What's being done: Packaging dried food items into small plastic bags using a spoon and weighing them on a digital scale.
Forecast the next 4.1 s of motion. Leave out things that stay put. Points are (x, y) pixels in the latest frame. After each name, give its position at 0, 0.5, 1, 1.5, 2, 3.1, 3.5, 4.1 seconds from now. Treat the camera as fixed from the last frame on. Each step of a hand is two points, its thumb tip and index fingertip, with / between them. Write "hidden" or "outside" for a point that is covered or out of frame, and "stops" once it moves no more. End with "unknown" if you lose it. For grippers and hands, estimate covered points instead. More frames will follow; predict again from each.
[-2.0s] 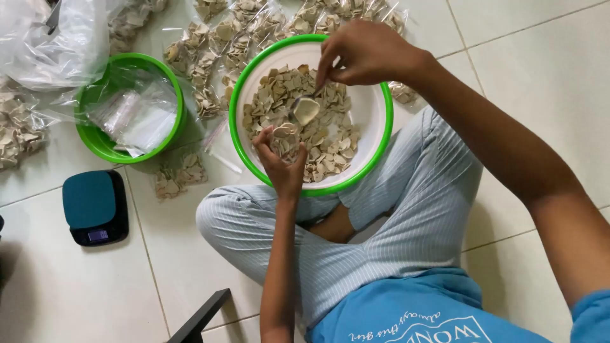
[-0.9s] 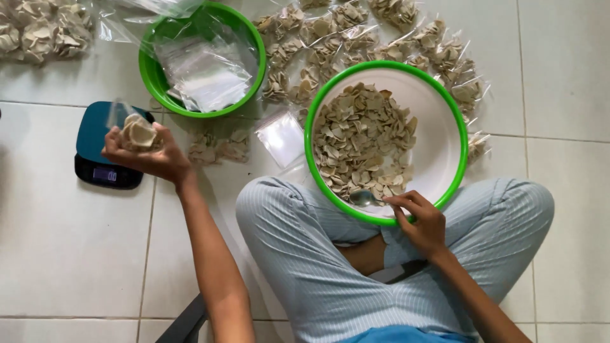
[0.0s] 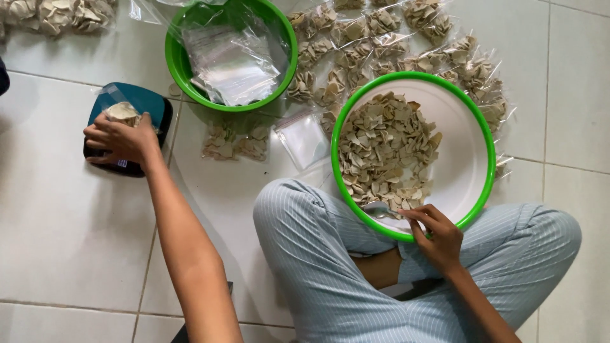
metal spoon: (393, 212) (392, 212) (393, 212) (394, 214) (410, 194) (522, 216) (516, 200) (504, 197)
small plastic bag of dried chips: (120, 110) (127, 107) (126, 107) (132, 109) (171, 99) (411, 172) (425, 183) (434, 189)
left hand: (146, 116)/(108, 119) (155, 104)/(104, 112) (144, 105)/(108, 116) (153, 116)/(120, 121) (194, 105)/(156, 99) (413, 178)/(408, 152) (444, 179)/(427, 162) (452, 194)/(429, 170)
right hand: (409, 217)/(400, 210) (409, 216)/(402, 208) (410, 216)/(402, 207) (411, 218)/(403, 211) (422, 208)/(427, 196) (510, 207)/(514, 212) (533, 186)/(521, 208) (531, 173)/(515, 193)

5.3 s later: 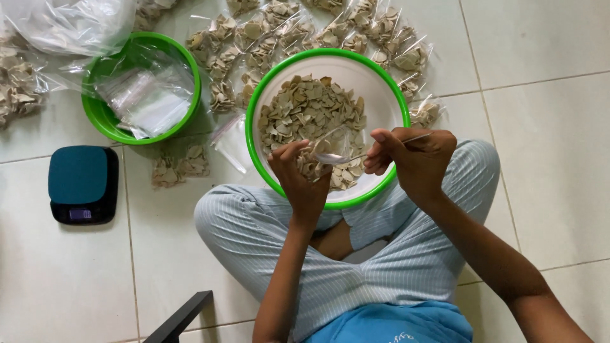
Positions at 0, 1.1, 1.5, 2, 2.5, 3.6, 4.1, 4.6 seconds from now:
metal spoon: (364, 154) (379, 140) (365, 154) (385, 138) (395, 145) (355, 182) (358, 182) (348, 187)
small plastic bag of dried chips: (318, 157) (321, 159) (322, 158) (321, 159) (301, 168) (331, 163) (349, 166) (285, 148)
left hand: (330, 156)/(306, 143) (334, 157)/(311, 143) (335, 156)/(312, 143) (335, 157)/(309, 145) (316, 163)/(279, 157) (309, 164)/(315, 158) (351, 174)/(339, 175) (282, 160)/(270, 163)
right hand: (372, 128)/(374, 154) (398, 116)/(389, 143) (374, 124)/(371, 153) (400, 111)/(391, 138) (417, 119)/(402, 144) (340, 175)/(349, 189) (345, 178)/(361, 188) (339, 174)/(351, 191)

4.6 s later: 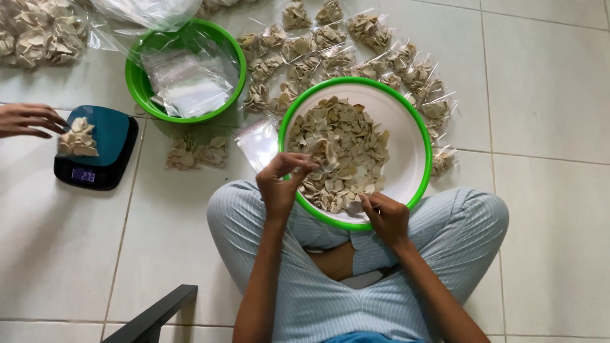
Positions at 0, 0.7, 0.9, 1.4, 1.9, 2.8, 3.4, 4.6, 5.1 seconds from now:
metal spoon: (366, 208) (359, 207) (362, 206) (363, 207) (361, 206) (363, 206) (368, 205) (379, 202) (382, 192)
small plastic bag of dried chips: (327, 155) (109, 132) (100, 132) (93, 124) (81, 138) (144, 104) (191, 170) (195, 173) (195, 173)
small clear zip bag: (258, 145) (258, 145) (258, 145) (258, 145) (258, 145) (258, 145) (258, 145) (261, 132) (272, 130)
left hand: (318, 166)/(306, 166) (106, 130)/(91, 132) (92, 128)/(81, 128) (92, 118)/(79, 112) (109, 107)/(79, 88) (143, 111)/(152, 118) (217, 160)/(211, 150) (243, 125)/(239, 127) (280, 124)/(247, 122)
right hand: (360, 194)/(367, 213) (361, 193)/(359, 211) (364, 193)/(363, 211) (367, 193)/(365, 211) (365, 193)/(363, 212) (365, 194)/(362, 209) (366, 190)/(373, 212) (387, 183)/(381, 198) (394, 167)/(383, 193)

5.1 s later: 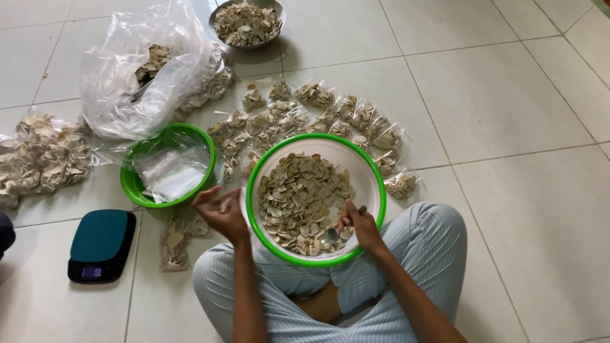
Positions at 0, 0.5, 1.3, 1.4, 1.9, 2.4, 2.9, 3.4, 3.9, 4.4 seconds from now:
metal spoon: (343, 226) (346, 208) (349, 215) (349, 215) (351, 212) (348, 218) (351, 221) (347, 221) (326, 220) (346, 186)
small clear zip bag: (224, 195) (316, 192) (322, 206) (321, 207) (319, 212) (317, 214) (319, 216) (317, 214) (316, 211) (277, 213)
left hand: (237, 189)/(207, 194) (331, 207)/(291, 180) (317, 198)/(316, 198) (316, 198)/(315, 196) (316, 198)/(314, 198) (311, 200)/(310, 201) (320, 206)/(326, 202) (303, 203)/(315, 192) (302, 192)/(306, 206) (259, 201)/(263, 213)
right hand: (346, 201)/(345, 227) (317, 205)/(319, 204) (331, 210)/(322, 190) (336, 208)/(321, 191) (330, 206)/(326, 199) (336, 213)/(329, 207) (336, 221)/(318, 204) (319, 219)/(305, 193) (310, 228)/(298, 217) (342, 175)/(347, 192)

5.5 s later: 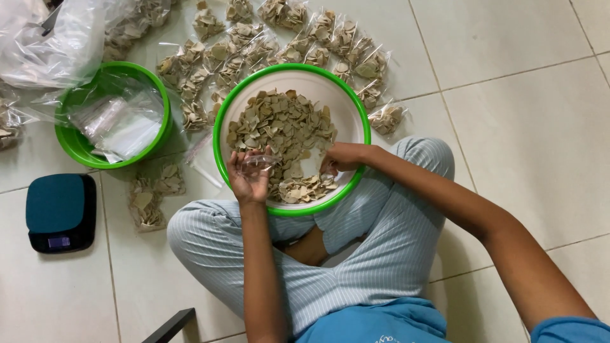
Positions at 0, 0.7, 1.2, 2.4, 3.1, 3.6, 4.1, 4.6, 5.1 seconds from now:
metal spoon: (322, 174) (312, 156) (264, 133) (317, 172) (277, 125) (312, 169) (313, 181) (291, 142) (299, 114)
small clear zip bag: (255, 164) (257, 163) (261, 158) (261, 161) (265, 160) (264, 157) (263, 161) (264, 161) (268, 160)
left hand: (233, 153)/(240, 164) (241, 153)/(245, 160) (248, 152)/(253, 161) (244, 154)/(251, 160) (247, 154)/(255, 160) (244, 154)/(252, 158) (241, 156)/(249, 162) (247, 156)/(251, 165) (246, 153)/(260, 155)
right hand: (332, 167)/(319, 175) (333, 144)/(311, 156) (287, 128)/(273, 130) (332, 168)/(316, 174) (299, 121)/(288, 122) (323, 175)/(314, 177) (328, 171)/(314, 179) (308, 132)/(297, 139) (318, 111)/(313, 111)

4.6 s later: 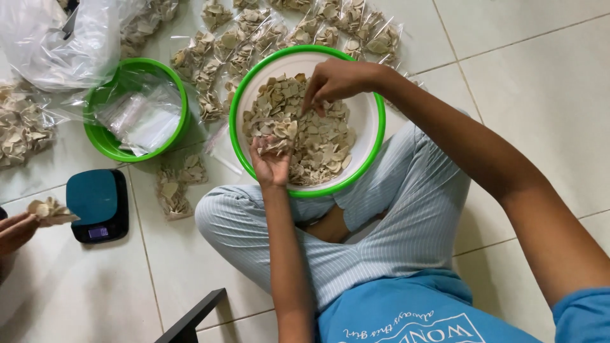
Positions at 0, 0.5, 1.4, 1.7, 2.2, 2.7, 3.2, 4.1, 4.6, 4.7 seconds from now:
metal spoon: (296, 118) (303, 91) (335, 155) (326, 125) (276, 103) (295, 127) (285, 111) (291, 109) (287, 102) (289, 108)
small clear zip bag: (273, 142) (276, 140) (274, 138) (275, 138) (279, 134) stops
left hand: (255, 139)/(260, 148) (253, 134)/(267, 135) (246, 140)/(260, 140) (251, 139)/(265, 138) (254, 136)/(272, 130) (254, 134)/(273, 128) (265, 138)/(269, 129) (270, 140)/(274, 121) stops
right hand: (312, 107)/(302, 115) (322, 86)/(317, 86) (347, 148)/(334, 156) (345, 116)/(327, 129) (301, 98)/(287, 98) (313, 119)/(306, 123) (308, 104)/(299, 105) (313, 105)/(302, 106) (309, 99)/(298, 98) (309, 104)/(299, 104)

